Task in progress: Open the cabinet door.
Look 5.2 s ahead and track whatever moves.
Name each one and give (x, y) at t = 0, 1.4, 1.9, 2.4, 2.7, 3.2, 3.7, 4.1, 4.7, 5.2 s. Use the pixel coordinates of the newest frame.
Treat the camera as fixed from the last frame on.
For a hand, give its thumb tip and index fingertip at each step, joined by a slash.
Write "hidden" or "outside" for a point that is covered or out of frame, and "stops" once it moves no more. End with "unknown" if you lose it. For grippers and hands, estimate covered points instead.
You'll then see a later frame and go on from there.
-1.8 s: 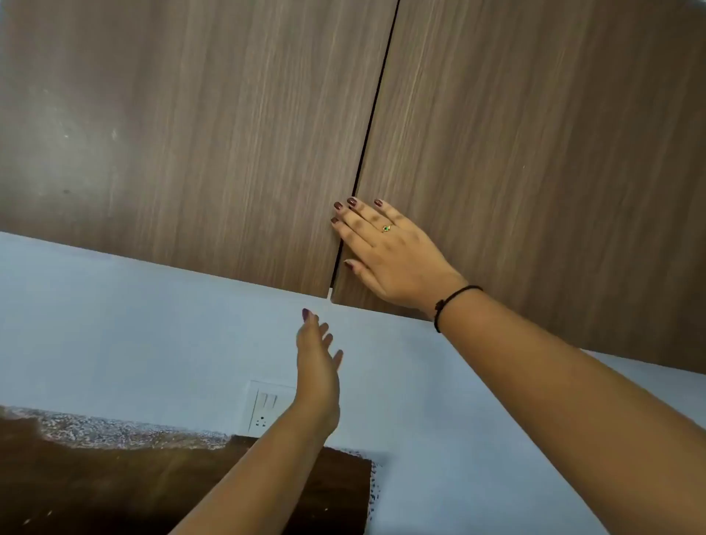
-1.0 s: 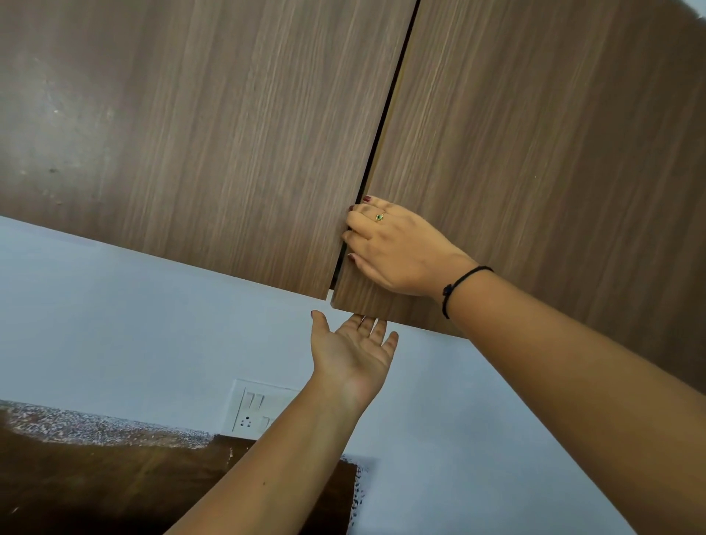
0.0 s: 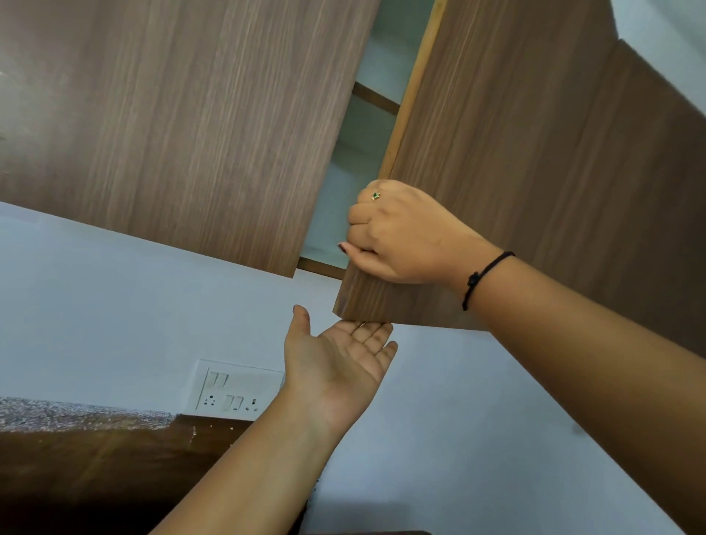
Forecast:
wooden cabinet door: (491, 154) (580, 187) (609, 210) (674, 232) outside outside outside outside (574, 220) (574, 220)
left hand: (311, 297)/(375, 313) (434, 313)/(515, 385) (441, 304)/(556, 396) unknown
right hand: (340, 233)/(374, 243) (531, 292)/(527, 287) (591, 308)/(606, 313) unknown

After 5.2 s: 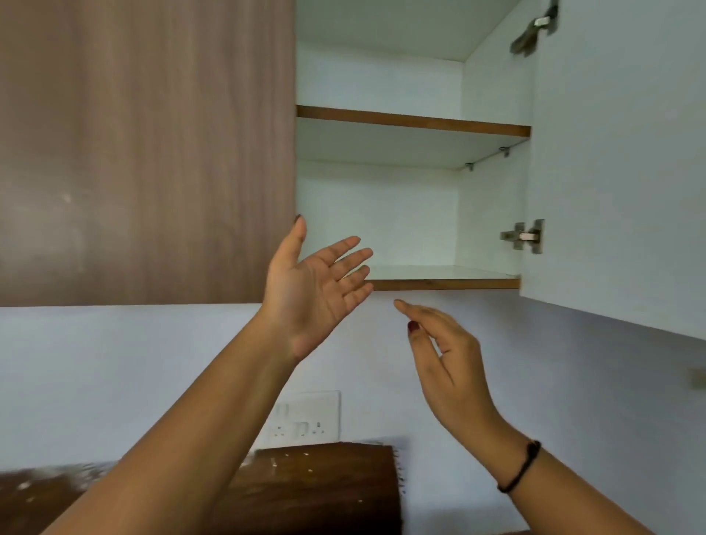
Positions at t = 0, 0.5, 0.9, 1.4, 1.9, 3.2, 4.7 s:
wooden cabinet door: (149, 149) (149, 149) (137, 102) (146, 115) (145, 92) outside outside
left hand: (310, 220)/(362, 241) (326, 228)/(329, 206) (311, 246)/(315, 231) (306, 240)/(290, 241) (266, 252)/(260, 244) outside unknown
right hand: (409, 321)/(394, 300) (300, 337)/(284, 328) (289, 309)/(276, 305) (281, 315)/(274, 309) (255, 335)/(234, 327) outside unknown

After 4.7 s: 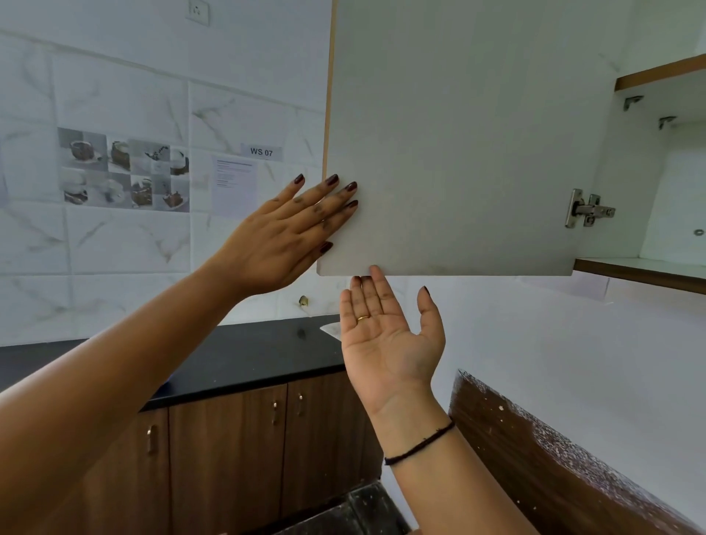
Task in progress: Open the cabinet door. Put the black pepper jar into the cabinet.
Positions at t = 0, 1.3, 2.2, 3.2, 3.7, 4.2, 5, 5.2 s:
wooden cabinet door: (463, 132) (490, 103) (490, 103) hidden hidden hidden hidden hidden
left hand: (327, 237)/(349, 196) (345, 264)/(363, 217) (448, 354)/(455, 300) (409, 476)/(416, 444) outside/(430, 513) outside outside outside
right hand: (413, 290)/(367, 272) (495, 322)/(433, 292) (592, 410)/(525, 363) (521, 530)/(495, 481) outside outside outside outside

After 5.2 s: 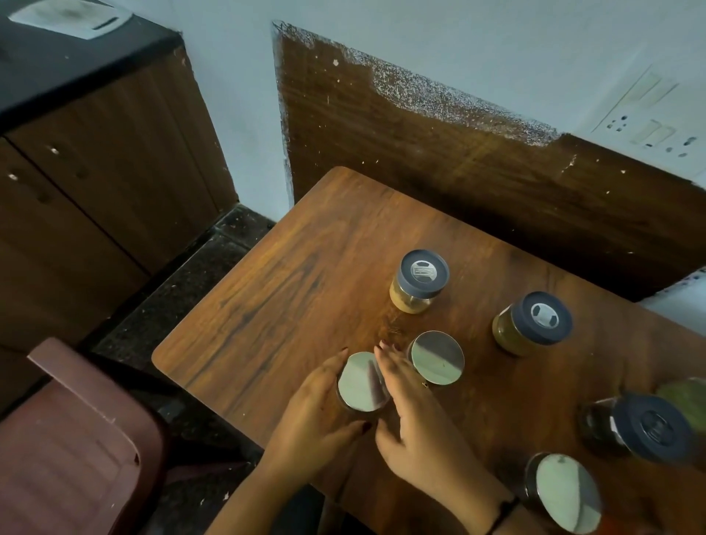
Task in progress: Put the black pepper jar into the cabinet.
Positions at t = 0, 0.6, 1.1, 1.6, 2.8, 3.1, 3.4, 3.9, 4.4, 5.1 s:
clear black pepper jar with steel lid: (362, 392) (358, 384) (359, 298) (417, 258) (527, 168) (637, 149) outside outside outside outside
left hand: (370, 421)/(353, 356) (380, 410)/(351, 355) (352, 292)/(341, 267) (429, 242)/(396, 212) (450, 108)/(544, 145) (537, 93)/(676, 132) (653, 78)/outside outside outside outside
right hand: (369, 420)/(374, 342) (387, 416)/(384, 350) (422, 363)/(426, 313) (406, 321)/(445, 240) (595, 252)/(625, 180) outside outside outside outside outside

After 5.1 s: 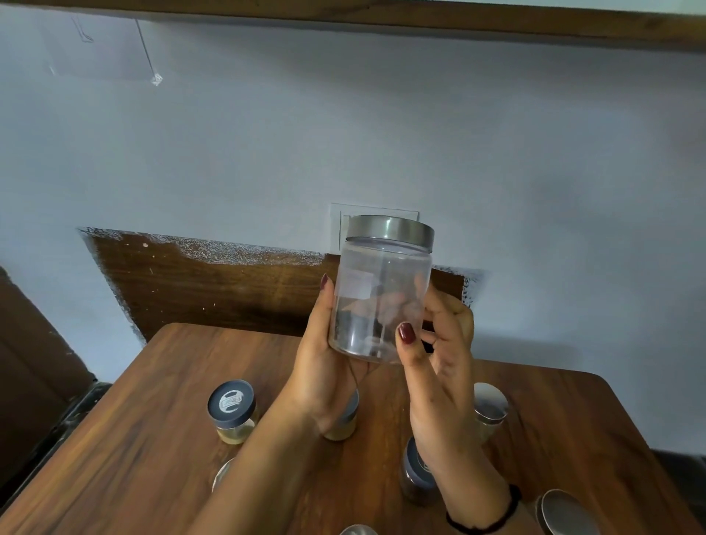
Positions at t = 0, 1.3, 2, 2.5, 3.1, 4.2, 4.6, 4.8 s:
clear black pepper jar with steel lid: (382, 289) (403, 291) (388, 289) (400, 292) (416, 288) (313, 286) (179, 162) (93, 91)
left hand: (330, 283)/(387, 284) (355, 291)/(379, 279) (346, 286)/(392, 279) (359, 282)/(400, 272) (368, 282)/(395, 272) (251, 278)/(318, 260) (117, 199)/(196, 204) (103, 205)/(166, 196)
right hand: (408, 327)/(418, 281) (401, 327)/(426, 279) (424, 329)/(420, 290) (402, 342)/(435, 267) (400, 340)/(429, 271) (308, 354)/(320, 265) (162, 242)/(215, 165) (101, 174)/(166, 102)

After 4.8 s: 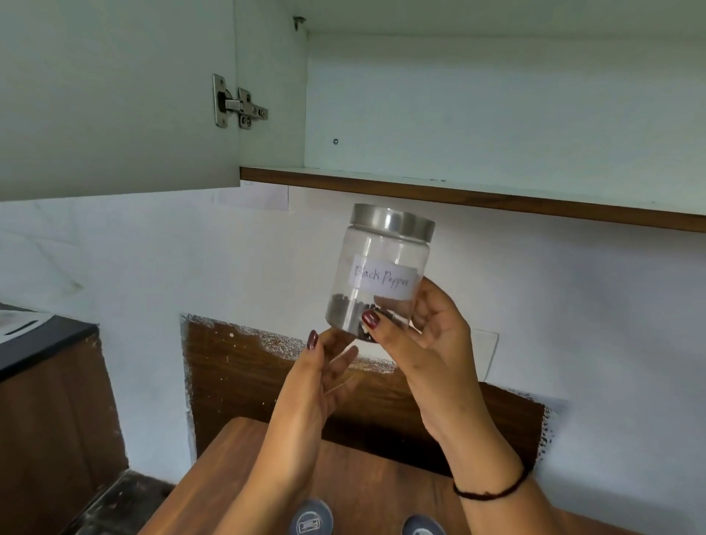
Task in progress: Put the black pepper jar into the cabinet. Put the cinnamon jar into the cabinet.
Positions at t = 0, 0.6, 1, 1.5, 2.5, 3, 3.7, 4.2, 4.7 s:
clear black pepper jar with steel lid: (379, 275) (310, 166) (297, 128) (295, 127) (288, 129) (270, 132) hidden hidden hidden
left hand: (317, 334)/(353, 327) (271, 224)/(259, 188) (264, 170)/(262, 142) (279, 158)/(271, 127) (275, 159)/(270, 150) (272, 170)/(279, 159) (290, 398)/(310, 405) outside/(328, 525) outside
right hand: (370, 328)/(394, 271) (294, 199)/(338, 168) (281, 155)/(328, 127) (285, 150)/(320, 123) (283, 151)/(301, 155) (306, 176)/(303, 179) (336, 419)/(333, 417) outside/(328, 521) outside

